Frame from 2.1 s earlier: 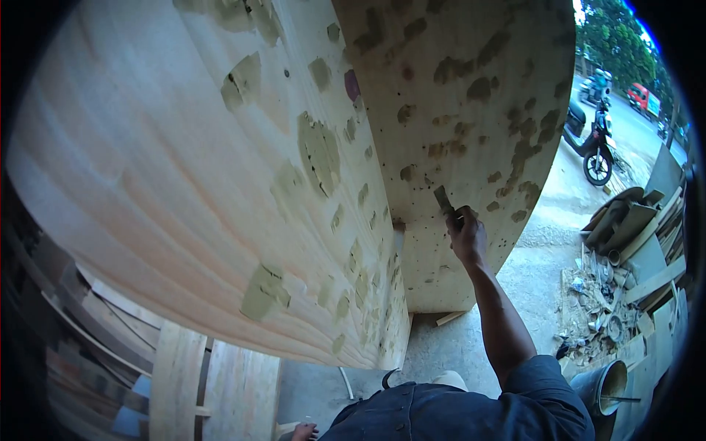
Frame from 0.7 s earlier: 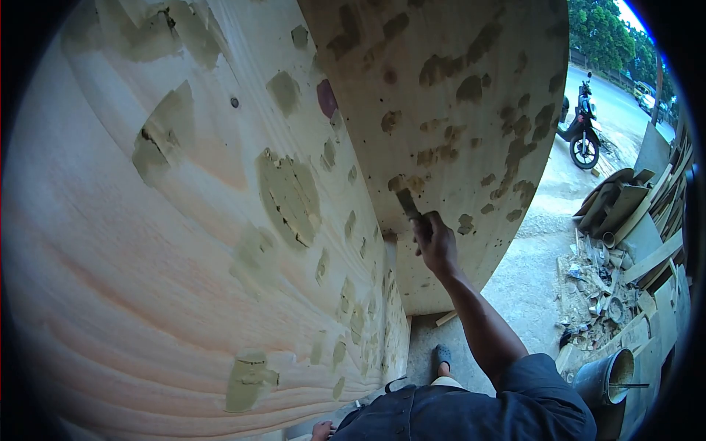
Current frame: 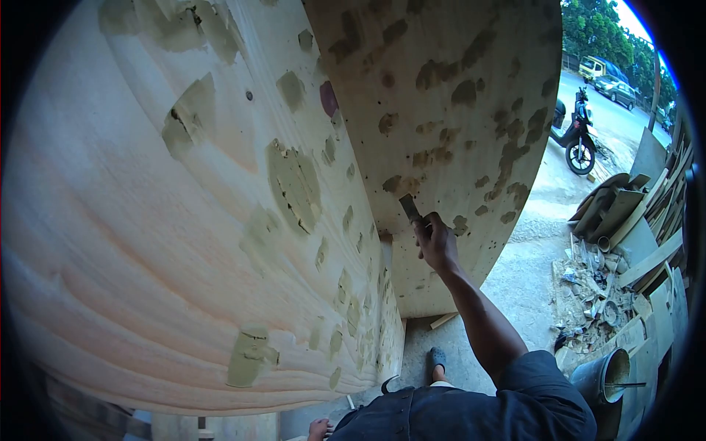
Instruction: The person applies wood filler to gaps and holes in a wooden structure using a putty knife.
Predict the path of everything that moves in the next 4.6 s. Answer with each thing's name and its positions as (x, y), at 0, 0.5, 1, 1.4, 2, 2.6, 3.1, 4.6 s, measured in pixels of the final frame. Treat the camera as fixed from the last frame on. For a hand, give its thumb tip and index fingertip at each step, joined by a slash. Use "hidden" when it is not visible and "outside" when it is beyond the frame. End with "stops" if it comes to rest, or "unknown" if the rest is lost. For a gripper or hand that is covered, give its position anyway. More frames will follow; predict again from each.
green-handled putty knife: (416, 218) (419, 186) (411, 184) (430, 189) (424, 214) (438, 215) (436, 222) (446, 214)
right hand: (414, 221)/(420, 224) (422, 193)/(430, 186) (420, 190)/(424, 186) (438, 194)/(443, 190) (428, 219)/(437, 218) (439, 218)/(447, 218) (439, 227)/(447, 227) (448, 219)/(459, 221)

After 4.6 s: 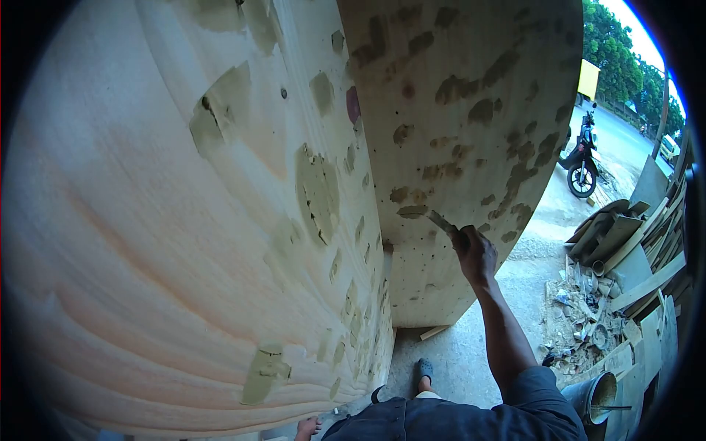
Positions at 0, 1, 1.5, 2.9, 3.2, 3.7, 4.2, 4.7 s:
green-handled putty knife: (450, 229) (427, 230) (435, 228) (460, 284) (467, 370) (551, 356) (627, 388) hidden
white cigarette: hidden hidden hidden hidden hidden (363, 394) (404, 409) (449, 420)
right hand: (452, 234)/(462, 238) (430, 236)/(440, 240) (437, 233)/(447, 236) (460, 286)/(466, 290) (462, 371)/(470, 371) (544, 366)/(552, 360) (628, 394)/(629, 393) (600, 403)/(597, 405)

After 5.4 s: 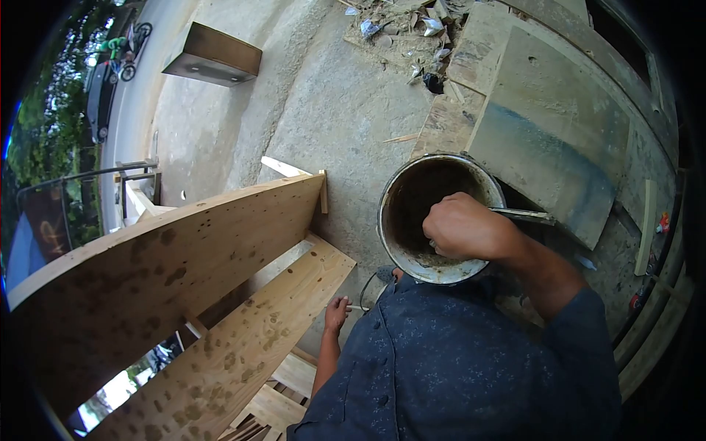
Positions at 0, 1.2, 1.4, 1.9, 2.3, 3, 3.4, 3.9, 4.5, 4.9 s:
green-handled putty knife: hidden (263, 297) (237, 306) (147, 250) (134, 199) (163, 198) (161, 202) (155, 204) (165, 208) (160, 210)
white cigarette: (355, 308) (312, 331) hidden hidden hidden hidden hidden hidden hidden hidden
left hand: (346, 296)/(349, 298) (325, 314)/(331, 315) (318, 326)/(324, 328) (332, 335)/(340, 334) (196, 293)/(204, 284) (37, 264)/(33, 269) (36, 263)/(40, 275) stops
right hand: (439, 236)/(444, 236) (265, 308)/(260, 283) (235, 309)/(236, 297) (139, 246)/(145, 243) (131, 194)/(135, 198) (164, 196)/(164, 199) (163, 203)/(158, 203) (157, 204)/(154, 205) (167, 206)/(163, 208) (160, 208)/(158, 210)

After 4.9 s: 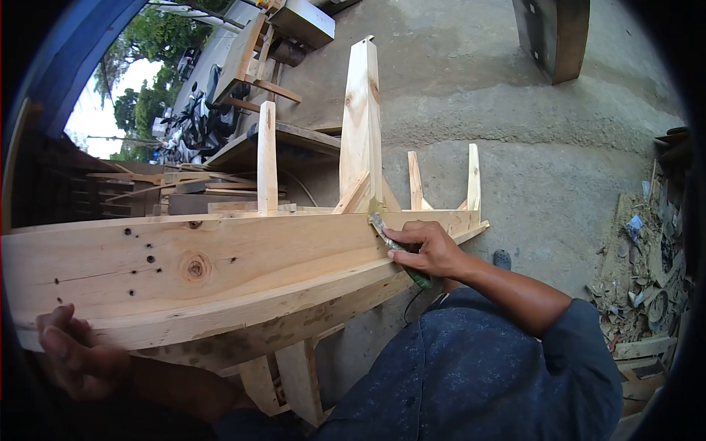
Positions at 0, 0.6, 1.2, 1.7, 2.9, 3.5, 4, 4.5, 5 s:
green-handled putty knife: (394, 245) (411, 221) (405, 247) (399, 215) (368, 191) (367, 197) (398, 206) (404, 216) (412, 214)
left hand: (44, 337)/(62, 304) (48, 322)/(56, 303) (48, 318)/(57, 299) (46, 318)/(54, 301) (45, 323)/(57, 302) (47, 316)/(55, 303) (48, 320)/(55, 304) (50, 323)/(57, 308) (46, 319)/(54, 304)
right hand: (398, 251)/(389, 227) (407, 226)/(401, 204) (400, 250)/(391, 227) (396, 227)/(388, 205) (386, 190)/(391, 176) (385, 197)/(396, 183) (401, 203)/(410, 210) (408, 216)/(428, 223) (416, 214)/(437, 219)

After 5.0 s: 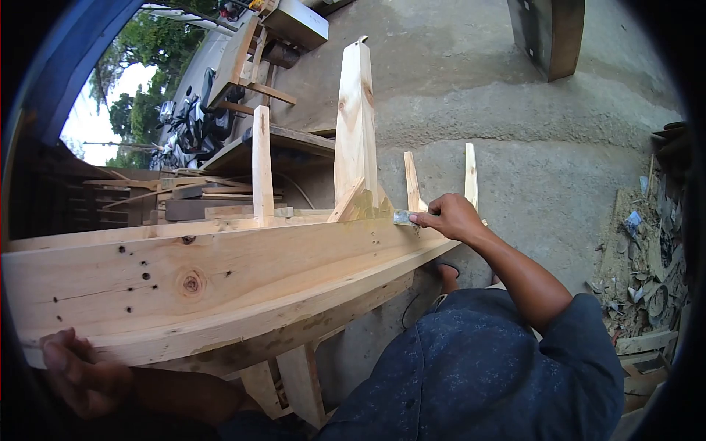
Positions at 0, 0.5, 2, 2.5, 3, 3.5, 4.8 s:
green-handled putty knife: (409, 218) (402, 226) (388, 247) (402, 240) (389, 244) (402, 227) (388, 252)
right hand: (412, 219)/(434, 223) (404, 225)/(419, 233) (388, 253)/(404, 245) (405, 242)/(427, 238) (390, 245)/(408, 243) (404, 229)/(423, 234) (393, 256)/(405, 238)

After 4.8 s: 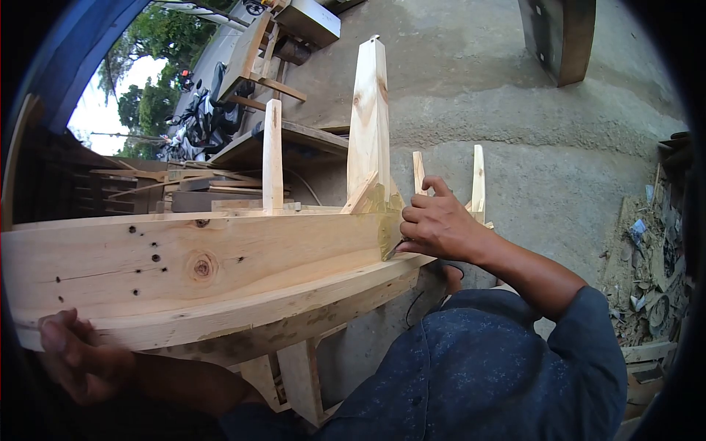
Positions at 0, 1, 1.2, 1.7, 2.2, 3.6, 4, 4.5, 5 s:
green-handled putty knife: (398, 246) (403, 235) (415, 186) (406, 201) (414, 206) (401, 146) (381, 145) (411, 137) (416, 161)
right hand: (403, 251)/(416, 233) (407, 236)/(422, 218) (417, 191)/(435, 180) (405, 197)/(418, 214) (407, 196)/(416, 219) (400, 159)/(402, 134) (396, 158)/(380, 143) (417, 148)/(404, 129) (410, 153)/(421, 171)

